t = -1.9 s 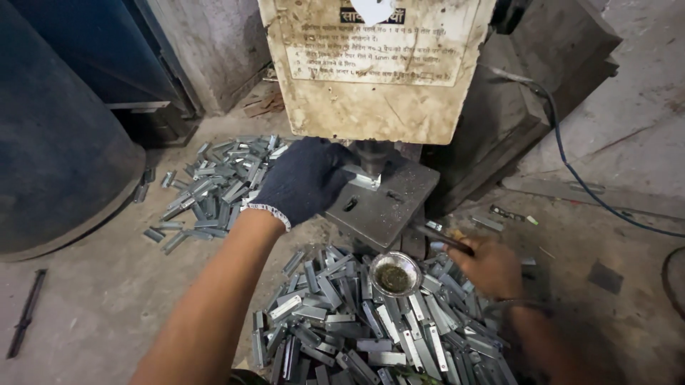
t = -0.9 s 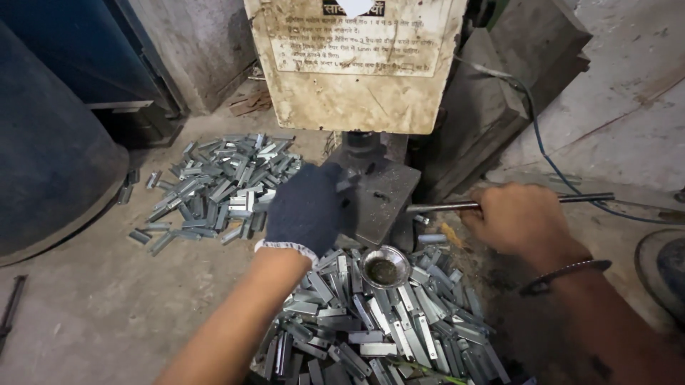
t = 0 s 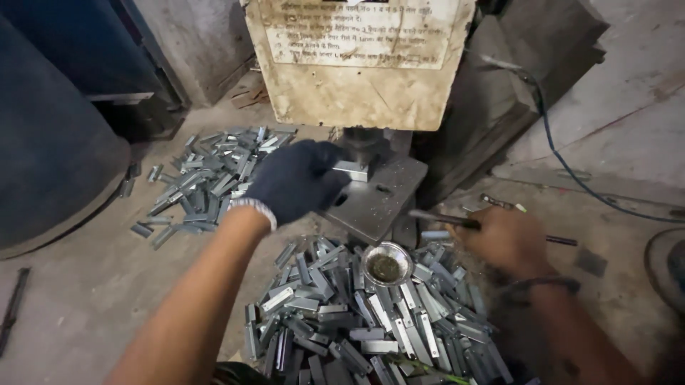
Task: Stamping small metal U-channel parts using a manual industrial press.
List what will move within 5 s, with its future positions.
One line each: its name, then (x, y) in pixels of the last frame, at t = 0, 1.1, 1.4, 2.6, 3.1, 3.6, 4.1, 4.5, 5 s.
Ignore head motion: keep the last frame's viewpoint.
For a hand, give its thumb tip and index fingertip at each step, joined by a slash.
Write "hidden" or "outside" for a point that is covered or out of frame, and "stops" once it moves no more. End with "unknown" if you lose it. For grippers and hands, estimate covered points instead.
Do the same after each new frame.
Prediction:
steel press lever rod: (493, 228) (516, 204) (517, 200) (496, 228) (479, 237) (465, 244) (516, 200) stops
small metal U-channel: (349, 170) (354, 173) (349, 182) (352, 184) (347, 169) (359, 180) (352, 176) (354, 177) (358, 198)
left hand: (341, 180)/(334, 169) (350, 187)/(341, 193) (348, 204)/(330, 168) (369, 184)/(349, 175) (364, 186)/(352, 165) (367, 184)/(351, 183) (360, 185)/(347, 182) (356, 191)/(347, 212) (358, 202)/(347, 193)
right hand: (463, 235)/(474, 242) (476, 218)/(502, 213) (479, 212)/(497, 206) (465, 232)/(475, 238) (450, 240)/(458, 243) (444, 237)/(448, 250) (477, 213)/(508, 212) stops

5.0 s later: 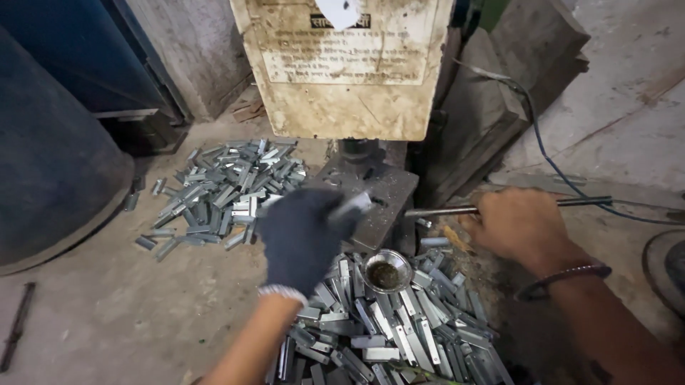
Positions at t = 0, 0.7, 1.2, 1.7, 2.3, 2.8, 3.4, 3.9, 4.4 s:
steel press lever rod: (508, 207) (481, 241) (491, 233) (476, 239) (474, 240) (504, 215) stops
small metal U-channel: (350, 207) (342, 193) (341, 192) (338, 177) (336, 177) (340, 195) (269, 176) (226, 164) hidden
left hand: (350, 211)/(339, 203) (343, 204)/(323, 204) (343, 203)/(321, 208) (332, 183)/(325, 176) (332, 183)/(322, 175) (346, 202)/(335, 203) (350, 315)/(373, 296) (234, 211)/(227, 230) (382, 331)/(373, 326)
right hand: (467, 219)/(497, 217) (459, 248)/(467, 241) (463, 241)/(479, 236) (452, 244)/(458, 239) (451, 245)/(460, 246) (471, 227)/(491, 218) stops

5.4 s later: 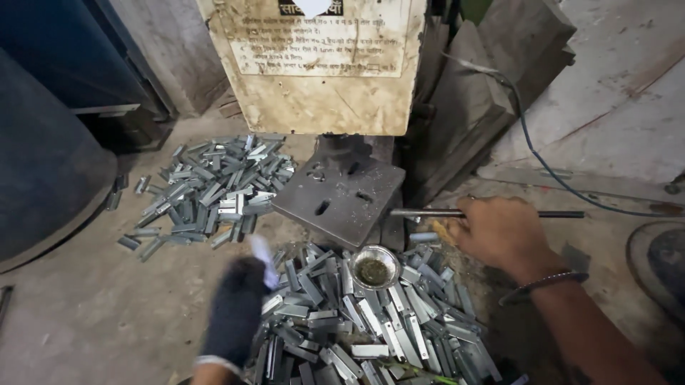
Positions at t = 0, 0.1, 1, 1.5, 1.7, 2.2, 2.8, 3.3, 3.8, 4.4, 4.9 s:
steel press lever rod: (488, 214) (488, 214) (484, 213) (497, 205) (486, 215) (463, 235) (464, 237) (495, 205) (490, 210) stops
small metal U-channel: (263, 260) (242, 223) (324, 188) (331, 189) (325, 189) (325, 178) (328, 177) (349, 189) (324, 190) (317, 181) (317, 187)
left hand: (265, 271)/(271, 273) (246, 244)/(246, 240) (323, 204)/(306, 208) (327, 205)/(312, 209) (321, 201)/(313, 203) (315, 175)/(312, 166) (318, 179)/(314, 174) (364, 192)/(343, 193) (336, 197)/(319, 211) (322, 189)/(307, 189) (329, 191)/(313, 195)
right hand: (458, 227)/(474, 218) (457, 228)/(473, 218) (457, 226)/(472, 214) (461, 218)/(487, 217) (454, 227)/(476, 218) (438, 241)/(448, 231) (436, 244)/(446, 242) (460, 221)/(478, 208) (459, 221)/(476, 213) (461, 224)/(476, 214) (456, 224)/(472, 216)

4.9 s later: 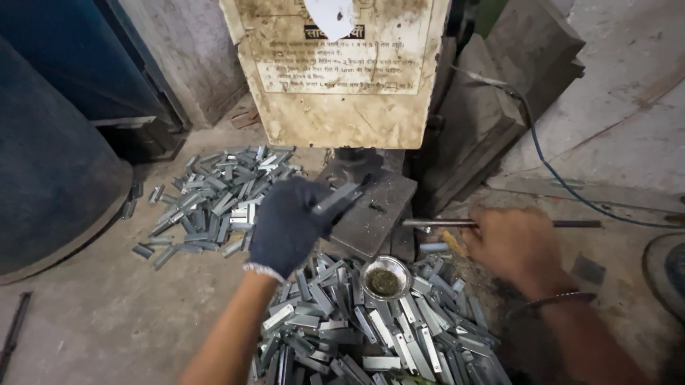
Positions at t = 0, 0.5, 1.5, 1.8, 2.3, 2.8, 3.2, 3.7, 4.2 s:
steel press lever rod: (502, 224) (458, 256) (504, 227) (503, 228) (513, 212) (507, 226) (492, 242) (487, 244) (463, 256)
small metal U-channel: (336, 199) (335, 193) (339, 199) (340, 194) (347, 209) (348, 197) (346, 191) stops
left hand: (347, 203)/(332, 207) (344, 195)/(329, 207) (338, 211)/(336, 219) (324, 210)/(330, 194) (338, 216)/(333, 220) (341, 210)/(331, 214) (341, 194)/(334, 191) (345, 197)/(333, 195) (348, 198)/(333, 194)
right hand: (470, 236)/(487, 228) (440, 260)/(444, 258) (471, 238)/(490, 233) (471, 238)/(489, 231) (471, 230)/(496, 217) (473, 246)/(489, 233) (462, 248)/(468, 241) (460, 250)/(464, 246) (442, 257)/(452, 270)

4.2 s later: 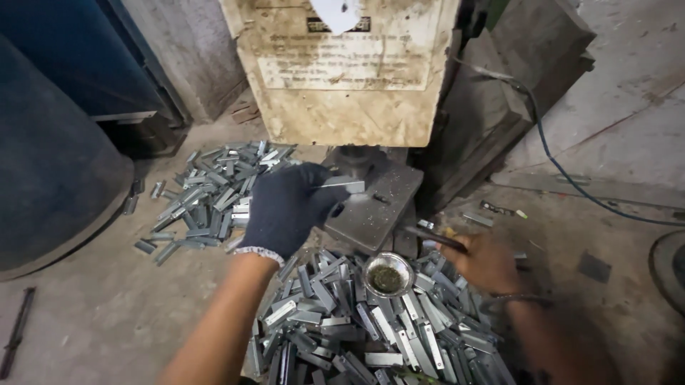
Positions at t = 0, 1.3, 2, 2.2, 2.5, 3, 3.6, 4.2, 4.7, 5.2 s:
steel press lever rod: (464, 249) (512, 206) (513, 207) (514, 208) (513, 210) (493, 232) (477, 243) (493, 235) (510, 217) (512, 206)
small metal U-channel: (341, 186) (339, 173) (288, 192) (328, 183) (308, 186) (347, 190) (342, 181) (356, 200) (344, 191) (345, 209)
left hand: (347, 191)/(332, 187) (324, 186)/(329, 165) (305, 198)/(294, 173) (353, 197)/(319, 208) (320, 204)/(297, 167) (348, 203)/(334, 186) (334, 195)/(340, 169) (364, 210)/(350, 202) (337, 205)/(334, 209) (340, 205)/(332, 198)
right hand: (443, 250)/(453, 263) (477, 216)/(494, 213) (481, 221)/(497, 214) (481, 221)/(496, 212) (480, 220)/(494, 208) (464, 241)/(482, 237) (450, 246)/(460, 243) (463, 248)/(474, 242) (480, 227)/(492, 219) (478, 220)/(495, 209)

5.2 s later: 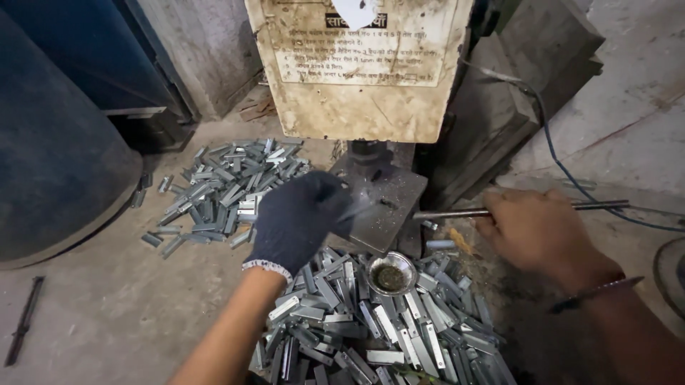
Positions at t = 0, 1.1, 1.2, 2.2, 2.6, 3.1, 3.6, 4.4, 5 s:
steel press lever rod: (520, 210) (491, 237) (490, 240) (523, 214) (523, 215) (522, 213) (514, 210) (518, 205) (516, 203)
small metal U-channel: (353, 207) (352, 180) (355, 179) (361, 191) (356, 193) (385, 234) hidden hidden hidden
left hand: (349, 202)/(341, 196) (345, 175)/(338, 168) (346, 173)/(338, 168) (366, 198)/(347, 200) (349, 203)/(342, 194) (385, 246)/(380, 261) (276, 303)/(284, 289) (381, 316)/(372, 319) (347, 305)/(352, 300)
right hand: (486, 223)/(503, 212) (468, 248)/(480, 242) (466, 252)/(478, 249) (490, 232)/(507, 220) (487, 233)/(504, 215) (483, 234)/(497, 208) (483, 230)/(495, 197) (485, 224)/(490, 192) (483, 222)/(491, 193)

